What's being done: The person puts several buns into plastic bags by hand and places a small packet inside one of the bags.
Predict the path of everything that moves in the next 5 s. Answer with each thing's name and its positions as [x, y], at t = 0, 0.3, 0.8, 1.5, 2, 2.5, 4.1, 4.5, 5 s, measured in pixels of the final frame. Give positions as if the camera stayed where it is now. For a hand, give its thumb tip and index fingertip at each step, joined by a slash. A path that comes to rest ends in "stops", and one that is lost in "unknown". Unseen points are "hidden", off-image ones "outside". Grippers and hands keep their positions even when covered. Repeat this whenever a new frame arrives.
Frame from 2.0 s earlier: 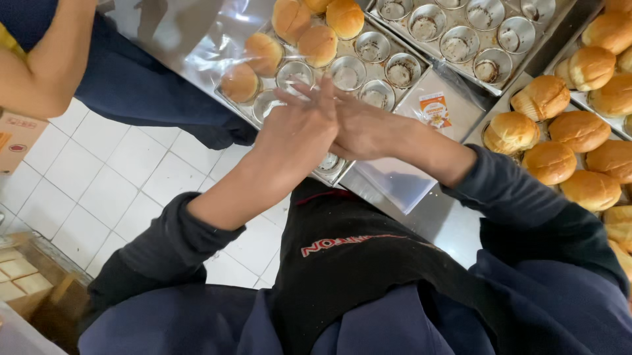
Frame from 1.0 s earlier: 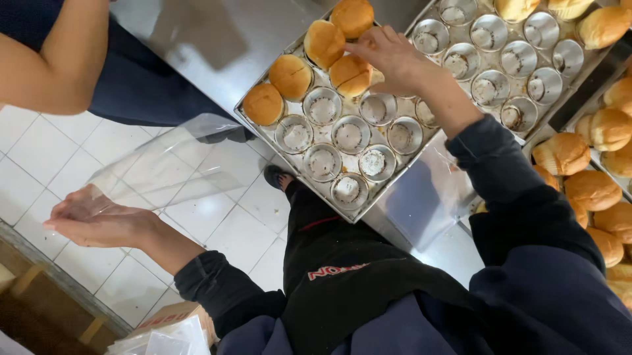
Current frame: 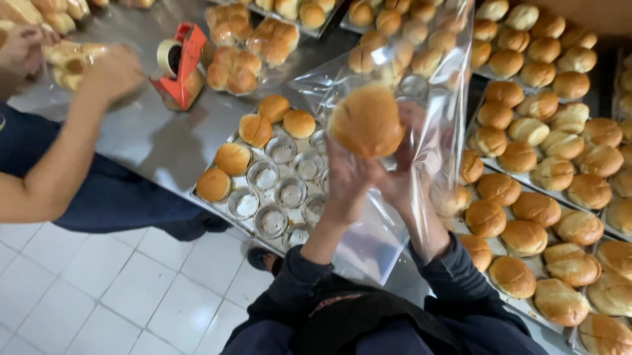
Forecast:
clear plastic bag: [395, 113] [424, 127] [352, 168] [152, 180] [339, 113] [413, 135] [394, 160] [361, 142] [248, 115]
golden bun: [366, 120] [382, 133] [303, 158] [128, 192] [287, 115] [338, 135] [354, 154] [335, 137] [217, 111]
golden bun: [298, 123] [298, 123] [298, 123] [299, 118] [345, 105] [397, 122] [368, 125] [349, 112] [213, 90]
left hand: [388, 171]/[330, 121] [372, 152]/[359, 125] [318, 166]/[288, 137] [105, 212]/[121, 198] [287, 124]/[260, 106] [267, 149]/[317, 112] [331, 149]/[347, 143] [318, 133]/[331, 126] [195, 123]/[199, 107]
right hand: [365, 154]/[397, 121] [371, 159]/[411, 134] [337, 175]/[336, 152] [311, 130]/[305, 111] [341, 137]/[366, 119] [386, 160]/[430, 141] [386, 163]/[389, 124] [364, 162]/[357, 147] [404, 82]/[401, 72]

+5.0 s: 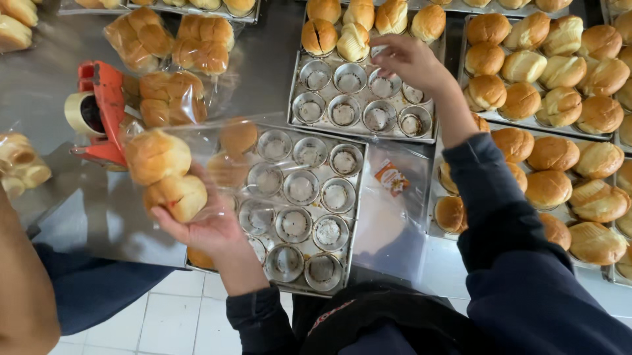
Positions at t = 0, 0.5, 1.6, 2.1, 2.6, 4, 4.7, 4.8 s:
clear plastic bag: [212, 173] [173, 173] [263, 183] [329, 192] [279, 184] [347, 164] [415, 319] [410, 310]
golden bun: [176, 198] [148, 195] [220, 217] [273, 196] [235, 189] [269, 212] outside [372, 348]
golden bun: [158, 157] [125, 158] [197, 172] [288, 149] [241, 148] [259, 143] [361, 321] [355, 309]
golden bun: [354, 42] [330, 51] [341, 177] [331, 220] [279, 199] [339, 195] [425, 337] [416, 328]
golden bun with split top: [319, 36] [319, 36] [319, 36] [319, 36] [319, 36] [394, 150] [413, 299] [407, 289]
left hand: [155, 215]/[151, 186] [143, 211]/[131, 216] [206, 233]/[207, 207] [282, 213]/[277, 182] [261, 199]/[250, 194] [353, 212]/[270, 198] [363, 295]/[380, 285] [360, 289]/[376, 284]
right hand: [379, 66]/[371, 54] [356, 69]/[325, 39] [346, 205]/[330, 155] [332, 245]/[337, 204] [324, 245]/[302, 207] [388, 192]/[429, 160] [444, 321]/[427, 296] [441, 327]/[427, 299]

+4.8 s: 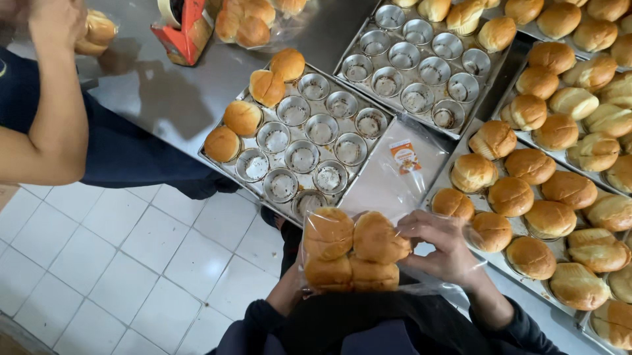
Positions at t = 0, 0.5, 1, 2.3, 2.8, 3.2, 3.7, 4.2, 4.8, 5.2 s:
clear plastic bag: [375, 252] [353, 227] [335, 14] hidden hidden hidden hidden [344, 8] stops
golden bun: [328, 271] [326, 246] outside hidden hidden hidden hidden hidden outside outside
golden bun: [328, 234] [341, 221] [321, 20] hidden hidden hidden hidden hidden outside outside
golden bun: [374, 273] [364, 245] outside hidden hidden hidden hidden [357, 16] stops
golden bun with split top: [380, 238] [363, 208] [333, 12] hidden hidden hidden hidden [333, 17] stops
clear plastic bag: hidden hidden hidden [397, 190] [400, 194] [419, 205] [365, 243] [354, 132] [462, 121] [240, 61]
left hand: [338, 227]/[354, 229] [336, 236]/[354, 243] [358, 232]/[364, 232] [378, 234]/[373, 226] [393, 225]/[385, 214] [357, 228]/[367, 210] [372, 242]/[353, 239] [392, 185]/[382, 181] [406, 82]/[412, 67] [177, 75]/[175, 74]
right hand: [397, 267]/[395, 238] [360, 195]/[355, 201] [288, 56]/[278, 58] [407, 227]/[401, 215] [397, 236]/[395, 224] [459, 203]/[456, 198] [375, 245]/[373, 238] [355, 200]/[353, 201] [403, 136]/[386, 98] [483, 38]/[516, 14]

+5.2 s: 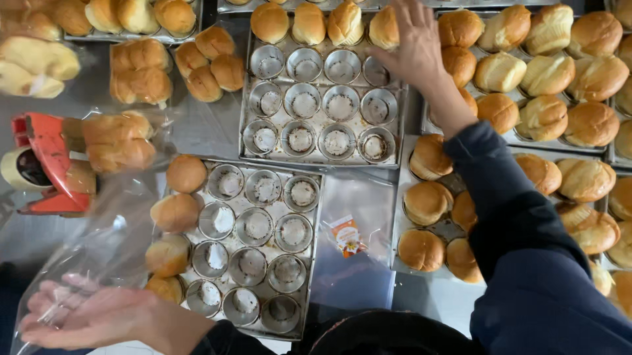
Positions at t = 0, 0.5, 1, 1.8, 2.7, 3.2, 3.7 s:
clear plastic bag: [104, 251] [61, 273] [258, 308] outside [175, 223] [129, 187] [288, 260]
golden bun: [385, 28] [366, 88] outside outside [130, 255] [73, 247] outside
golden bun: [345, 24] [345, 24] [345, 24] [345, 24] [347, 23] [367, 22] [317, 152]
left hand: [26, 340]/[34, 319] outside [118, 350]/[98, 275] outside/[181, 316] [119, 265]/[135, 238] [90, 249]/[100, 219] [220, 300]/[149, 260]
right hand: [366, 56]/[388, 14] [389, 99]/[377, 36] outside/[225, 311] [294, 343]/[287, 330] [344, 69]/[344, 31] [364, 55]/[356, 19] [301, 295]/[329, 208]

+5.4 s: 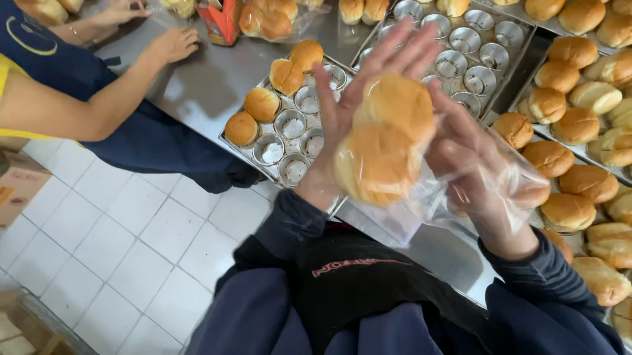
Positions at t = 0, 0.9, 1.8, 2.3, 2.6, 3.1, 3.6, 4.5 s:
clear plastic bag: [430, 158] [200, 106] [252, 62] [328, 83] [322, 94] [195, 99] [148, 86] [328, 44]
golden bun: [377, 165] [184, 121] [230, 89] [285, 85] [276, 75] [174, 125] [141, 123] [271, 68]
golden bun: [397, 108] [183, 82] [229, 50] [305, 36] [305, 39] [171, 89] [130, 85] [295, 5]
golden bun: [306, 55] [306, 55] [312, 75] [334, 103] [311, 112] [208, 131] [176, 129] [332, 90]
golden bun: [286, 76] [286, 76] [286, 76] [286, 76] [286, 76] [286, 76] [286, 63] [388, 60]
left hand: [325, 79]/[410, 56] [166, 132]/[173, 112] [212, 100]/[224, 87] [270, 106]/[283, 76] [260, 91]/[281, 73] [179, 127]/[195, 121] [142, 128]/[160, 123] [337, 99]/[292, 76]
right hand: [442, 152]/[428, 98] [372, 86]/[359, 87] [319, 103]/[310, 48] [345, 133]/[339, 83] [307, 139]/[312, 92] [272, 144]/[243, 121] [295, 74]/[274, 51] [371, 94]/[421, 34]

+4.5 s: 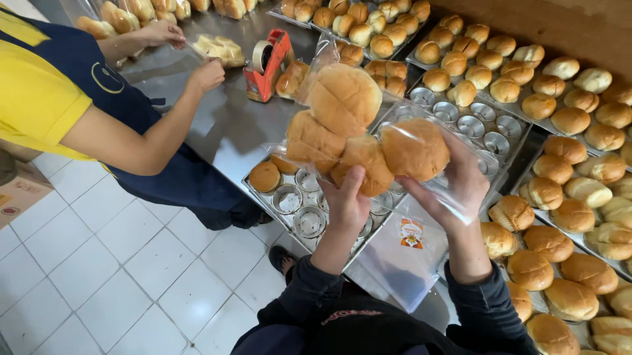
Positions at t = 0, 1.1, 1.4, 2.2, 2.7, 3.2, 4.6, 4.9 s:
clear plastic bag: [375, 138] [389, 284] [361, 233] [310, 50] [371, 59] hidden hidden hidden
golden bun: [314, 141] [344, 304] [318, 245] hidden hidden hidden hidden hidden
golden bun: [345, 99] [357, 262] [332, 216] hidden hidden hidden hidden hidden
golden bun: [363, 166] [391, 317] [354, 249] hidden hidden hidden hidden hidden
golden bun: [415, 149] [397, 279] [369, 217] hidden hidden hidden hidden hidden
clear plastic bag: hidden hidden hidden hidden [430, 220] [416, 261] [331, 264] [321, 257]
left hand: [369, 175]/[329, 149] [307, 324]/[308, 352] [362, 244]/[392, 230] [282, 212]/[304, 217] [403, 279]/[413, 283] [403, 292]/[405, 292] [329, 286]/[316, 290] [324, 258]/[312, 274]
right hand: [401, 177]/[450, 139] [417, 307]/[413, 262] [454, 290]/[423, 254] [320, 75]/[318, 71] [396, 295]/[402, 280] [426, 285]/[422, 288] [347, 300]/[338, 284] [332, 296]/[331, 291]

